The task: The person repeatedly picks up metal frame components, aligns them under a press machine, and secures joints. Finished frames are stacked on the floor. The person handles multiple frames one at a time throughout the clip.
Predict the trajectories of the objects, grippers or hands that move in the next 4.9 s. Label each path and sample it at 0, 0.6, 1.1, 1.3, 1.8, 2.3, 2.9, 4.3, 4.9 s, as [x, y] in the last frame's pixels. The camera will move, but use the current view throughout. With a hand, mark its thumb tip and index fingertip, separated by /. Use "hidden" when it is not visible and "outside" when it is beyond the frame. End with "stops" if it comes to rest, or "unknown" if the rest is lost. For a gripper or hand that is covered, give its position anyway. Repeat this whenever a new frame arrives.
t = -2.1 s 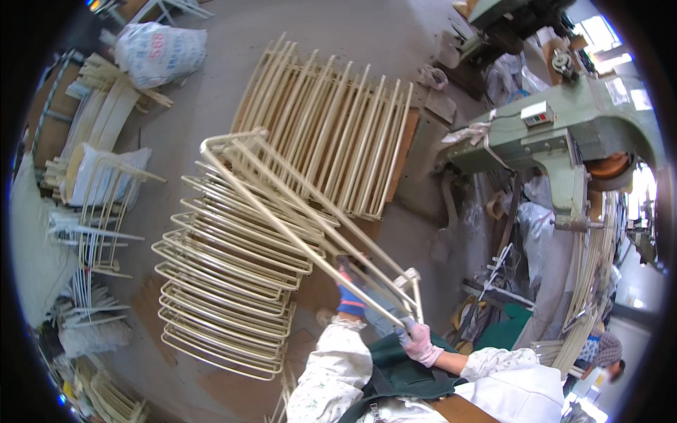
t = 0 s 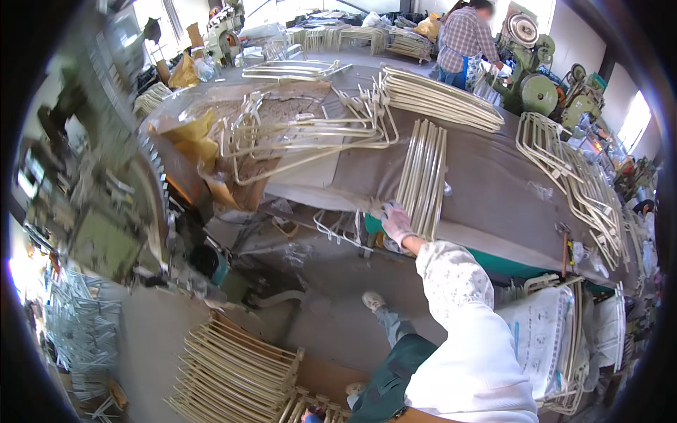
cream U-shaped tube frame with brackets: hidden [300, 131] [293, 143] [287, 152] [287, 109] [446, 59] [503, 174] [335, 256] [348, 234]
bunch of cream U-shaped tube frames: [307, 143] [300, 136] [299, 146] [294, 156] [302, 154] stops
left hand: [303, 391]/[310, 391] [340, 319]/[343, 320] [323, 216]/[320, 216] [325, 212]/[324, 211] [309, 227]/[311, 227] [362, 157]/[361, 157] [315, 195]/[323, 193] [196, 347]/[212, 338] [188, 287]/[205, 293]
right hand: [384, 214]/[386, 210] [342, 128]/[348, 129] [342, 153]/[349, 150] [333, 160]/[337, 155] [316, 110]/[316, 108] [450, 11]/[445, 13] [589, 104]/[570, 88] [360, 88]/[366, 99] [353, 82]/[359, 91]

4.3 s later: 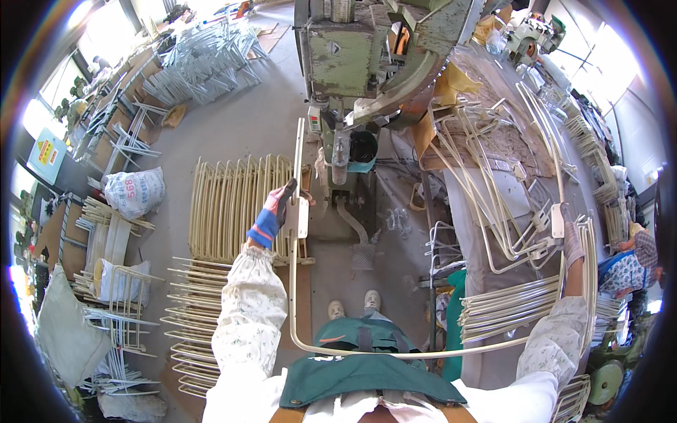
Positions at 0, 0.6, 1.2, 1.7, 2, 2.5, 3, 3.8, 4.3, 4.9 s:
cream U-shaped tube frame with brackets: [428, 270] [446, 272] [451, 263] [452, 253] [453, 249] [455, 243] [461, 250] [460, 261] [402, 299] [411, 296]
left hand: [289, 181]/[304, 191] [340, 152]/[342, 169] [340, 151]/[342, 169] [344, 149]/[345, 168] [341, 151]/[344, 169] [339, 147]/[346, 166] [334, 149]/[339, 152] [339, 149]/[344, 158] [323, 159]/[313, 161] [323, 215]/[304, 196]
right hand: [568, 216]/[562, 227] [569, 204]/[564, 215] [568, 181]/[560, 184] [564, 176]/[557, 172] [560, 176]/[555, 165] [562, 175]/[556, 163] [570, 169]/[560, 171] [572, 186]/[564, 194] [520, 243]/[516, 256] [478, 304]/[475, 298]

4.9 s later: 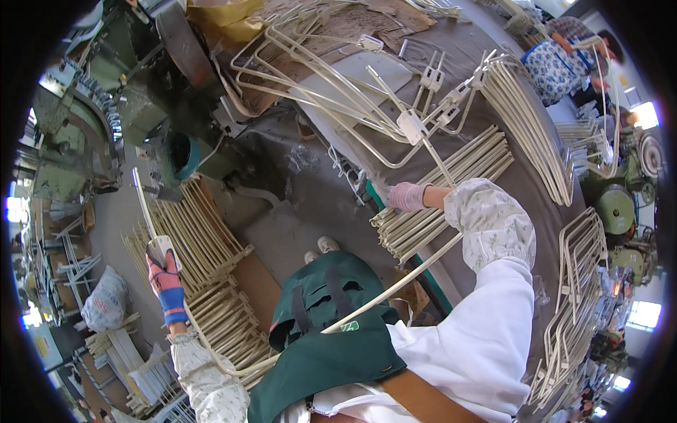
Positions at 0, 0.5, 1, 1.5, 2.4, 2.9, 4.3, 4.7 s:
cream U-shaped tube frame with brackets: [312, 249] [275, 207] [275, 207] [275, 207] [299, 210] [307, 204] [286, 213] [275, 215]
cream metal crossbar: [439, 196] [306, 213] [164, 195] [224, 122] [249, 114] [250, 97] [234, 103] [220, 113]
left hand: [167, 252]/[150, 248] [250, 250]/[238, 219] [95, 300]/[98, 286] [169, 147]/[178, 151] [173, 155]/[180, 155] [172, 145]/[181, 147] [190, 319]/[208, 325] [192, 323]/[210, 329]
right hand: [399, 207]/[394, 202] [285, 227]/[268, 218] [267, 124]/[243, 114] [283, 91]/[281, 91] [381, 66]/[382, 70] [389, 37]/[391, 45] [425, 25]/[431, 27] [392, 20]/[402, 27]

